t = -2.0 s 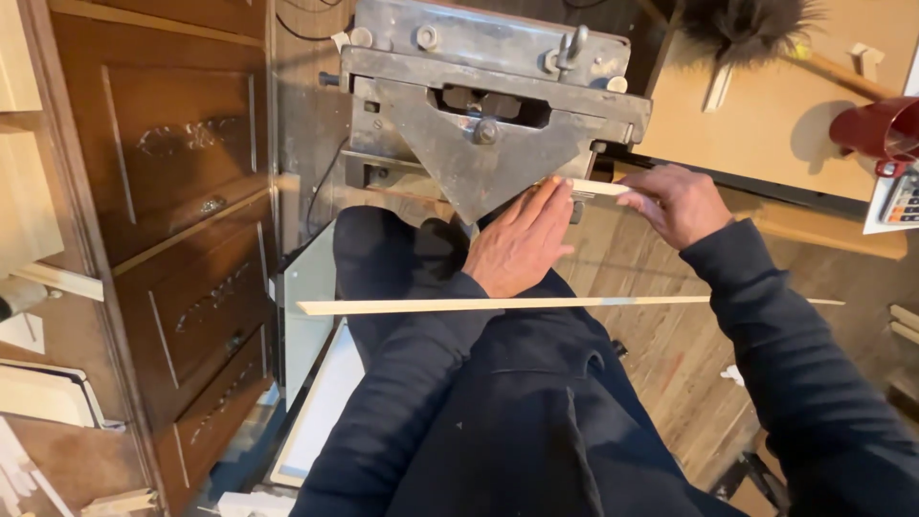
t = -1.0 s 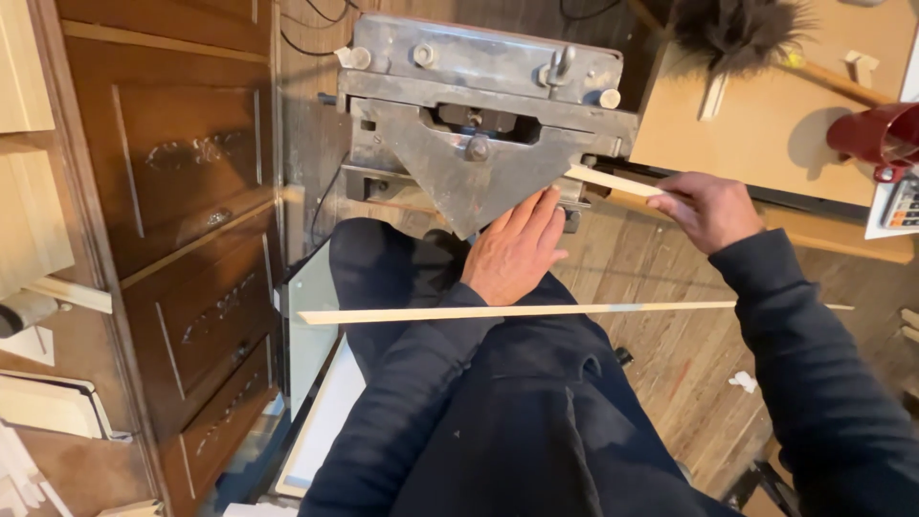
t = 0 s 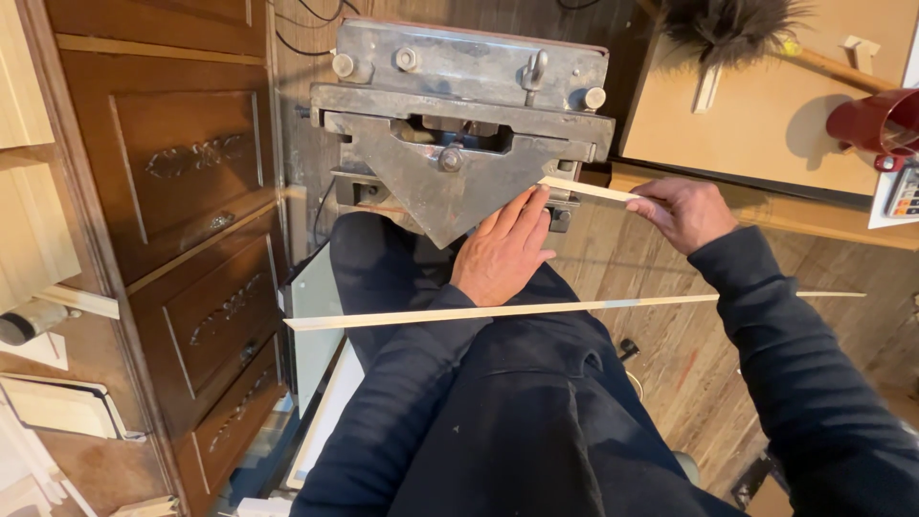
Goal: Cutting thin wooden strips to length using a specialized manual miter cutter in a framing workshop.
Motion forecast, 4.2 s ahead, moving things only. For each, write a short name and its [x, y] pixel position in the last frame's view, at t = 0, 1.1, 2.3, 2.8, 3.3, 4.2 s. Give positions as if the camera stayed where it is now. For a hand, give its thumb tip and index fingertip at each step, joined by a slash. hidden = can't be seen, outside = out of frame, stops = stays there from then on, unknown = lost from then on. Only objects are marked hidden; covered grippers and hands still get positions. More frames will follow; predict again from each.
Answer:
short wooden strip: [605, 192] [587, 192] [592, 199] [707, 136] [635, 69] [618, 69]
left hand: [550, 255]/[542, 212] [550, 258]/[541, 214] [547, 236]/[510, 207] stops
right hand: [629, 206]/[637, 195] [611, 203]/[616, 194] [627, 209]/[632, 209] [664, 188]/[675, 202] [587, 114]/[589, 84] [583, 114]/[588, 91]

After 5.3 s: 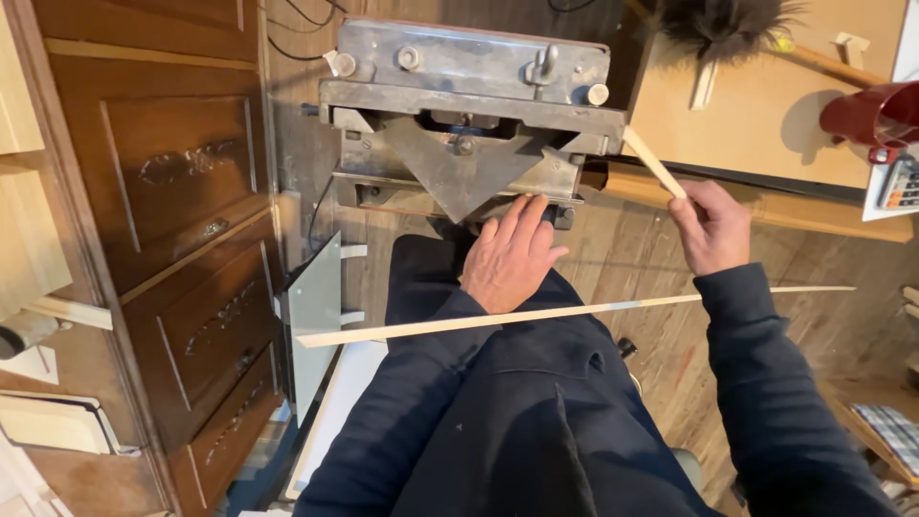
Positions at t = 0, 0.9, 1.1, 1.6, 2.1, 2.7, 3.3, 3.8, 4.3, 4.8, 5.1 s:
short wooden strip: [662, 172] [602, 189] [602, 188] [591, 190] [607, 198] [528, 310] [500, 288] [454, 269] [317, 310] [317, 316] [336, 313]
long thin wooden strip: [577, 310] [577, 310] [577, 310] [577, 310] [577, 310] [577, 319] [545, 319] [509, 317] [496, 337] [503, 337] [506, 340]
left hand: [561, 251]/[541, 224] [548, 250]/[541, 218] [546, 247]/[539, 218] [547, 251]/[540, 221] [547, 254]/[538, 233] [465, 293]/[473, 283] [270, 325]/[288, 298] [260, 314]/[259, 295] [240, 311]/[245, 289] [240, 311]/[242, 284] [246, 305]/[249, 279]
right hand: [677, 195]/[678, 189] [627, 200]/[629, 193] [625, 200]/[629, 195] [622, 204]/[628, 196] [632, 219]/[629, 220] [546, 336]/[541, 314] [513, 313]/[517, 309] [466, 311]/[461, 297] [350, 330]/[345, 307] [344, 333]/[340, 307] [362, 333]/[362, 315]

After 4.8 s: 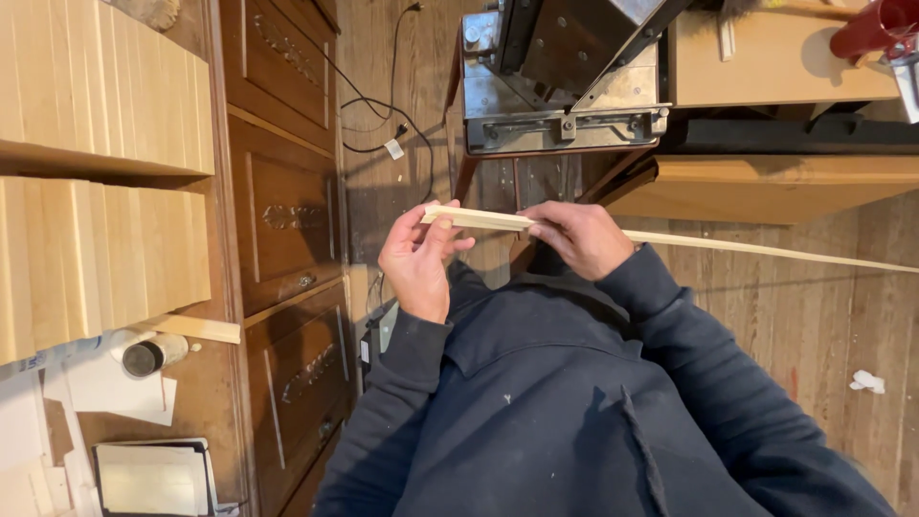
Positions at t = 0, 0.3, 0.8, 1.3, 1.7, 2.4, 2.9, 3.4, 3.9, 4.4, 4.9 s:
short wooden strip: [505, 218] [527, 207] [523, 200] [494, 202] [490, 211] [488, 210] [484, 209] [488, 208] [487, 208] [481, 222] [542, 219]
long thin wooden strip: [663, 238] [668, 239] [662, 234] [652, 230] [651, 227] [660, 225] [664, 224] [664, 221] [662, 223] [665, 228] [737, 216]
left hand: [442, 217]/[436, 201] [441, 218]/[437, 203] [436, 219]/[433, 204] [435, 217]/[427, 202] [436, 214]/[427, 201] [437, 212]/[426, 202] [437, 210]/[423, 199] [435, 209]/[419, 197] [436, 208]/[421, 198] [447, 218]/[438, 215] [456, 202]/[454, 207]
right hand: [531, 231]/[521, 213] [553, 221]/[552, 202] [530, 217]/[520, 180] [508, 207]/[496, 193] [504, 212]/[490, 198] [500, 231]/[482, 196] [500, 223]/[481, 192] [498, 210]/[481, 191] [493, 224]/[478, 190] [484, 235]/[476, 193] [634, 227]/[632, 237]

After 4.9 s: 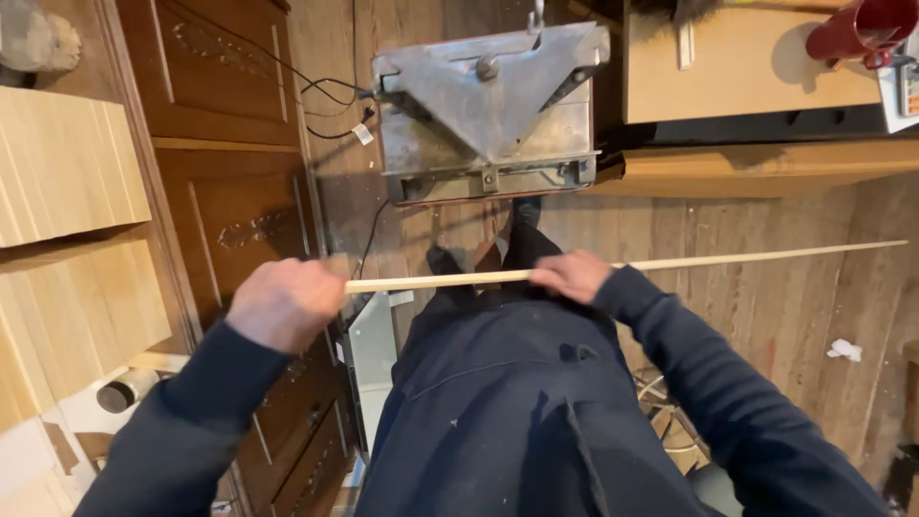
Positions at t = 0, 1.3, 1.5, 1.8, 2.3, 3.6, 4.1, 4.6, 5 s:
short wooden strip: [431, 281] [412, 169] [413, 166] [412, 165] [408, 160] [353, 223] [387, 166] [416, 171] [418, 168]
long thin wooden strip: [626, 267] [609, 140] [610, 140] [606, 135] [604, 129] [582, 240] [655, 157] [608, 143] [604, 135]
left hand: [327, 288]/[328, 290] [313, 181]/[332, 167] [321, 175]/[339, 164] [322, 178]/[338, 158] [318, 173]/[335, 155] [302, 230]/[313, 212] [318, 181]/[330, 161] [341, 185]/[350, 171] [340, 183]/[351, 167]
right hand: [531, 276]/[536, 278] [620, 142]/[636, 138] [619, 142]/[633, 141] [617, 141]/[632, 135] [626, 144]/[634, 136] [831, 238]/[838, 235] [757, 200]/[758, 197] [644, 163]/[646, 153] [416, 238]/[412, 192]

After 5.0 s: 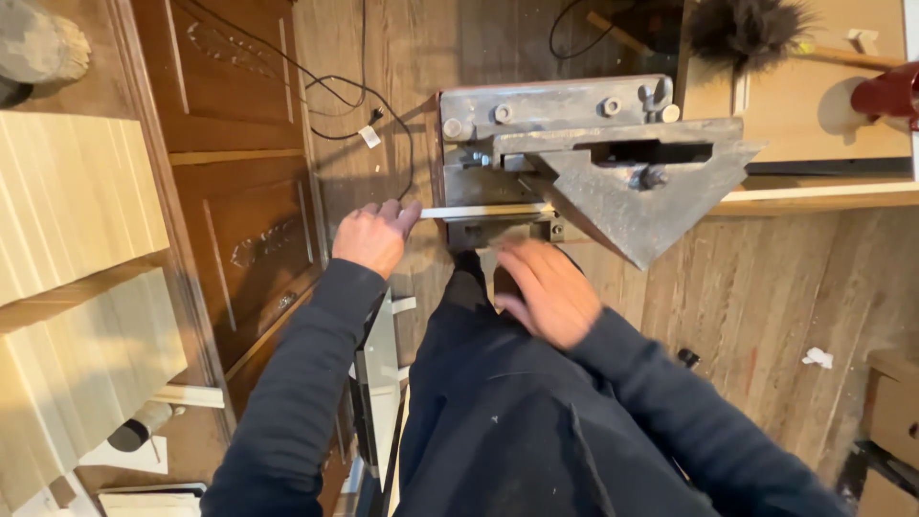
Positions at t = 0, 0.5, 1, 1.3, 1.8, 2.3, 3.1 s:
short wooden strip: [485, 211] [468, 214] [451, 215] [454, 217] [446, 218] [448, 223] [456, 220]
long thin wooden strip: [704, 198] [673, 206] [645, 218] [641, 227] [628, 229] [621, 237] [625, 228]
left hand: [399, 225]/[411, 208] [395, 226]/[407, 207] [366, 229]/[354, 210] [382, 214]/[372, 206] [378, 216]/[369, 208] [375, 222]/[369, 212] [382, 223]/[372, 214]
right hand: [501, 301]/[501, 252] [481, 234]/[475, 217] [486, 234]/[479, 223] [487, 245]/[477, 225] [474, 252]/[462, 227] [480, 265]/[471, 234] [493, 257]/[478, 228]

